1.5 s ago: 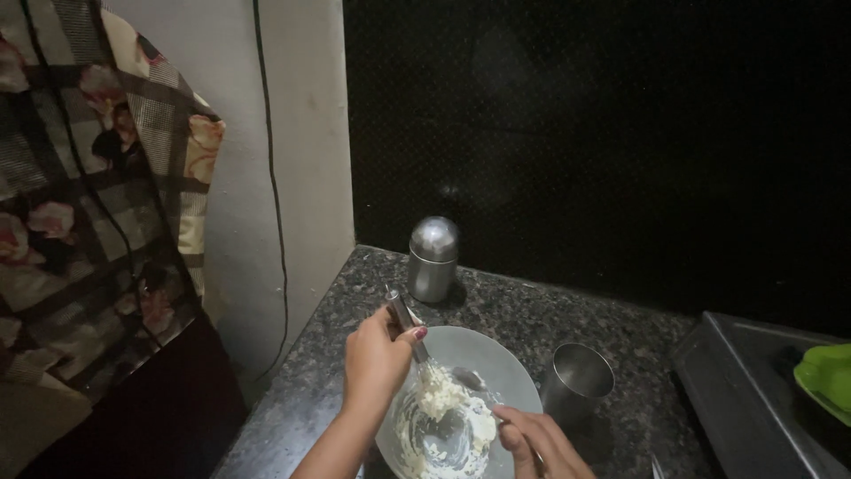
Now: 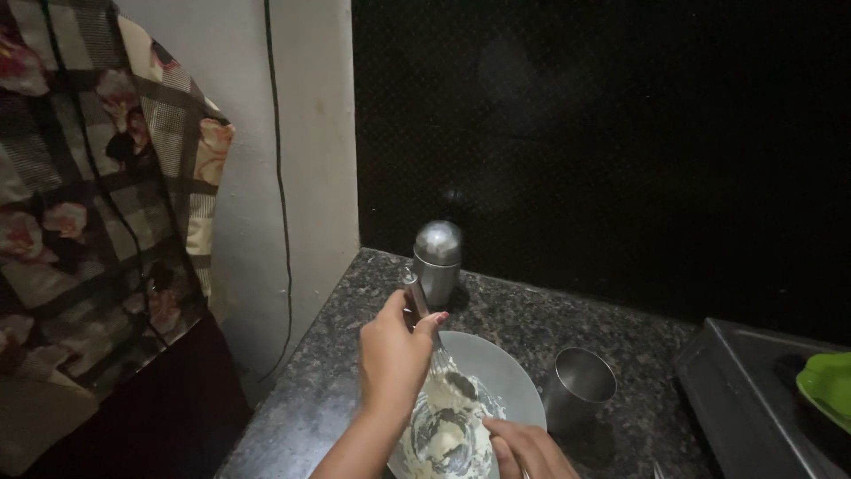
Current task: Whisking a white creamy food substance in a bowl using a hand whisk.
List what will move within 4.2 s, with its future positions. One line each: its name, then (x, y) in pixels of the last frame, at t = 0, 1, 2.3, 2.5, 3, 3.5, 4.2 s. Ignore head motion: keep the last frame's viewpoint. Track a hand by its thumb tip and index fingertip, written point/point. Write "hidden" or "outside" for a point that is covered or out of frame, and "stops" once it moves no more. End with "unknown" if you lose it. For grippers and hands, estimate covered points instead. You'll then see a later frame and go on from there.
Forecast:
metal hand whisk: (433, 339) (440, 343) (437, 350) (433, 353) (434, 358) (422, 355) (421, 336)
metal spoon: (480, 407) (488, 406) (496, 407) (492, 412) (493, 408) (485, 388) (488, 382)
left hand: (441, 314)/(420, 306) (446, 312)/(425, 313) (442, 314)/(422, 306) (441, 315)/(419, 312) (443, 319)/(421, 307) (427, 329)/(409, 319) (402, 322)/(400, 308)
right hand: (503, 431)/(494, 422) (505, 429)/(497, 416) (511, 421)/(505, 413) (508, 424)/(501, 413) (510, 424)/(506, 415) (493, 398)/(491, 391) (497, 382)/(495, 385)

